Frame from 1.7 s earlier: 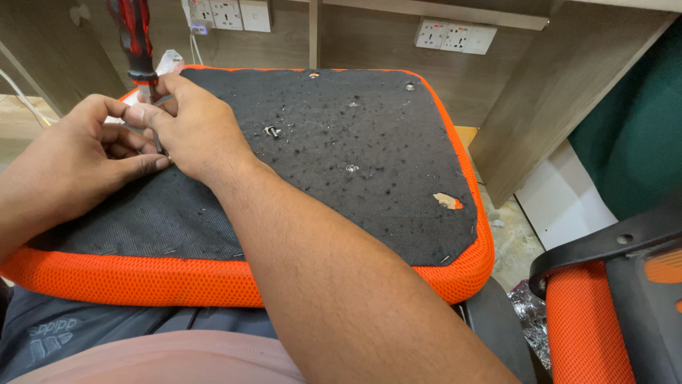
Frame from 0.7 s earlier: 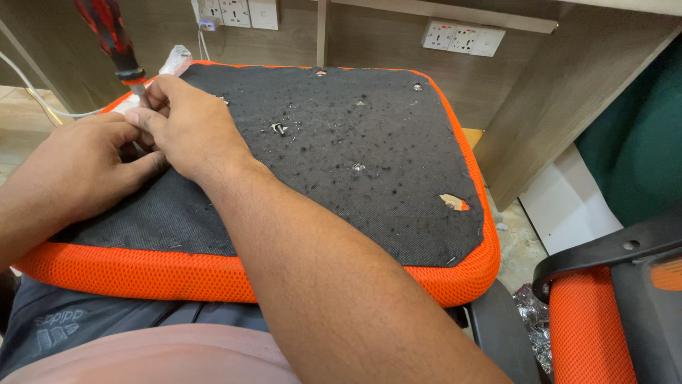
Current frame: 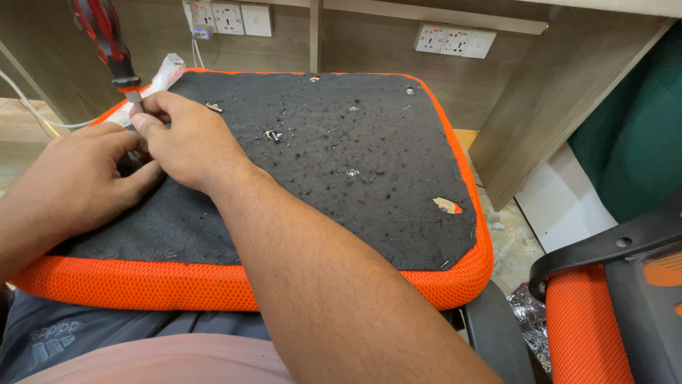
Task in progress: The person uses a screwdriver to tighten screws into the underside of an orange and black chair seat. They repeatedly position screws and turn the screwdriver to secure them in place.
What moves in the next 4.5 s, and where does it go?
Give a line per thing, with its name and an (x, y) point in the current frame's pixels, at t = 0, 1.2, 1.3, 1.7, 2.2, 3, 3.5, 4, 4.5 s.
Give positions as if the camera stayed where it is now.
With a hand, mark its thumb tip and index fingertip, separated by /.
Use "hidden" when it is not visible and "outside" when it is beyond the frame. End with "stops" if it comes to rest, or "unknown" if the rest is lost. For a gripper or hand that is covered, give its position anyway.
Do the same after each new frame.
red and black screwdriver: (123, 70) (136, 77) (142, 75) (140, 72) (138, 74) (125, 77) (158, 78) (189, 65) (289, 64)
left hand: (157, 171)/(141, 160) (161, 170)/(147, 157) (162, 169)/(146, 160) (163, 168)/(144, 157) (164, 168)/(147, 157) (164, 169)/(150, 157) (164, 171)/(150, 161) (167, 171)/(162, 165) (166, 157)/(170, 144)
right hand: (134, 116)/(139, 107) (143, 123)/(155, 123) (144, 121)/(150, 122) (143, 124)/(159, 126) (143, 123)/(155, 124) (142, 131)/(156, 129) (148, 122)/(154, 125) (172, 100)/(177, 103) (289, 52)/(286, 56)

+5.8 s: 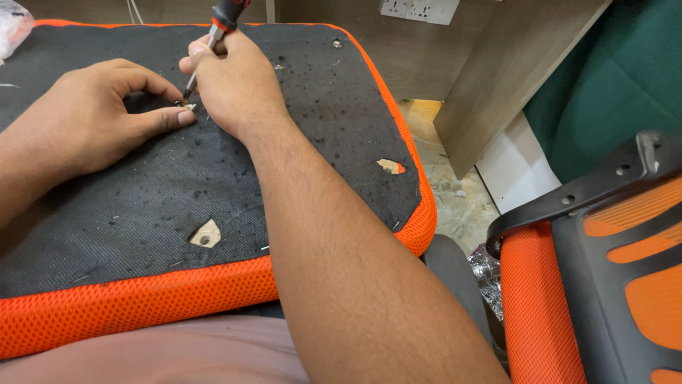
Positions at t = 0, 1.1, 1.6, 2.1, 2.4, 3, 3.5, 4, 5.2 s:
red and black screwdriver: (220, 30) (184, 34) (178, 70) (180, 55) stops
orange and black chair seat: (186, 155) (186, 155) (186, 155) (186, 155) (186, 155) (204, 151) (203, 157) (195, 122) (195, 122)
black screw: (181, 105) (161, 91) (145, 77) (168, 84) (177, 73) (186, 69) (176, 43) (169, 24) (144, 2)
left hand: (185, 122)/(172, 103) (153, 98)/(141, 91) (154, 91)/(151, 77) (153, 88)/(162, 73) (96, 59)/(67, 15) (51, 88)/(38, 73) (35, 92)/(19, 66) (143, 84)/(137, 61) (142, 93)/(140, 77)
right hand: (199, 42)/(196, 47) (201, 63)/(221, 39) (190, 99)/(218, 69) (162, 102)/(172, 86) (182, 90)/(188, 80) (197, 87)/(198, 90) (173, 87)/(171, 74) (167, 65)/(168, 58) (160, 59)/(164, 59)

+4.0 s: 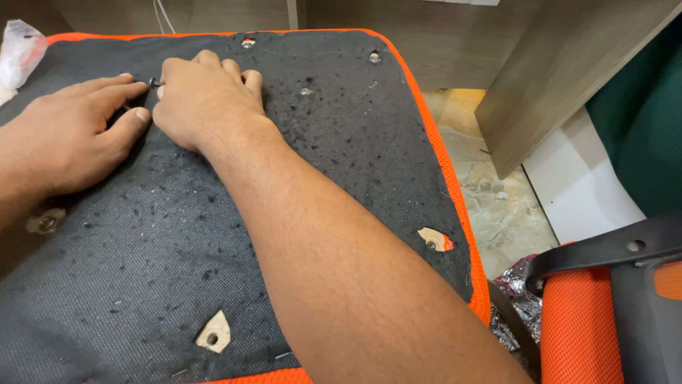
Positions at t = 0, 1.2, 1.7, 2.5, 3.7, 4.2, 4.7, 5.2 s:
black screw: (155, 83) (150, 83) (153, 84) (151, 86) (119, 93) hidden hidden hidden
long brass-toned screw: (107, 111) (107, 111) (117, 107) (132, 102) hidden (122, 129) (110, 141) (125, 146)
left hand: (145, 115)/(139, 83) (140, 134)/(140, 111) (137, 120)/(134, 106) (127, 96)/(117, 90) (123, 116)/(119, 103) (111, 111)/(117, 107) (125, 119)/(116, 113) (129, 117)/(114, 117)
right hand: (169, 100)/(173, 84) (158, 97)/(166, 92) (162, 95)/(170, 90) (157, 97)/(161, 100) (143, 115)/(147, 110) (135, 122)/(135, 106) (121, 128)/(128, 122) (131, 124)/(135, 118)

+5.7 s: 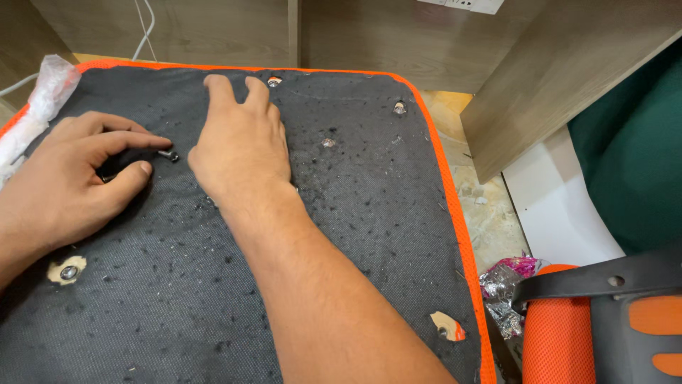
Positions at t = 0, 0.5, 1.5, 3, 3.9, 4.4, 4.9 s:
red and black screwdriver: (243, 154) (230, 153) (229, 89) (112, 55) (95, 68) (96, 68) (86, 70)
left hand: (143, 171)/(157, 149) (184, 179)/(196, 168) (177, 162)/(190, 162) (130, 152)/(119, 146) (133, 147)/(114, 156) (135, 151)/(119, 148) (133, 151)/(117, 145)
right hand: (210, 142)/(216, 82) (236, 89)/(252, 53) (203, 65)/(212, 60) (121, 107)/(114, 95) (108, 100)/(111, 94) (112, 105)/(116, 92) (114, 103)/(111, 93)

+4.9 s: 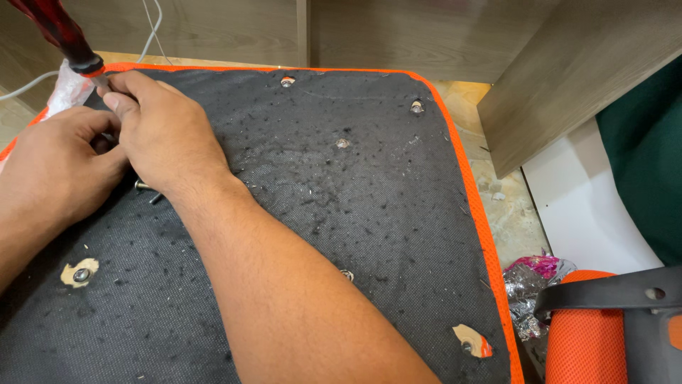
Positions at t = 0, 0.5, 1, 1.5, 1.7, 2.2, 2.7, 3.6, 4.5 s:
red and black screwdriver: (81, 58) (88, 53) (76, 57) (98, 58) (86, 56) (97, 55) (98, 56) (114, 53) (127, 56)
left hand: (135, 144)/(120, 138) (126, 116)/(135, 125) (131, 122)/(129, 119) (136, 127)/(125, 124) (135, 129)/(133, 129) (139, 125)/(136, 122) (143, 125)/(134, 123) (156, 122)/(150, 109) (158, 133)/(144, 130)
right hand: (113, 94)/(111, 83) (119, 98)/(118, 87) (107, 95)/(106, 80) (112, 96)/(115, 87) (111, 94)/(115, 79) (113, 95)/(115, 82) (113, 96)/(122, 79) (130, 90)/(137, 69) (137, 90)/(141, 83)

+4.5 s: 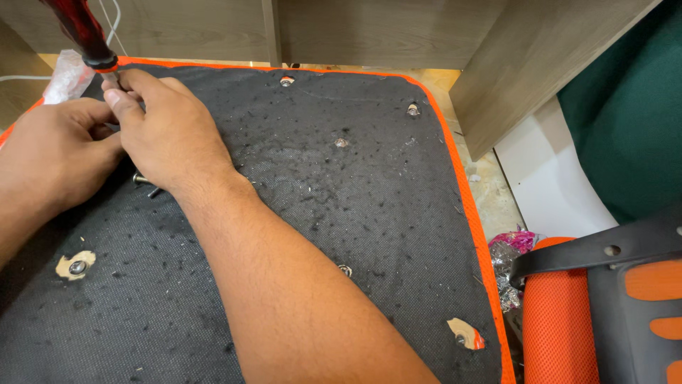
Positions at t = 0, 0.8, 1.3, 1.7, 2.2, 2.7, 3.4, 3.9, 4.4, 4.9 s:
red and black screwdriver: (98, 55) (98, 55) (93, 56) (98, 58) (99, 59) (101, 59) (106, 47) (119, 53) (140, 49) (138, 45)
left hand: (135, 135)/(119, 132) (131, 134)/(115, 126) (131, 140)/(112, 134) (131, 134)/(112, 130) (137, 136)/(117, 127) (133, 132)/(117, 129) (132, 129)/(120, 124) (131, 133)/(120, 132) (131, 134)/(126, 137) (117, 129)/(103, 133)
right hand: (111, 91)/(115, 83) (109, 94)/(112, 87) (107, 91)/(110, 81) (108, 94)/(109, 86) (109, 93)/(108, 80) (109, 92)/(110, 83) (110, 90)/(114, 80) (116, 90)/(120, 82) (129, 84)/(130, 82) (120, 77)/(123, 82)

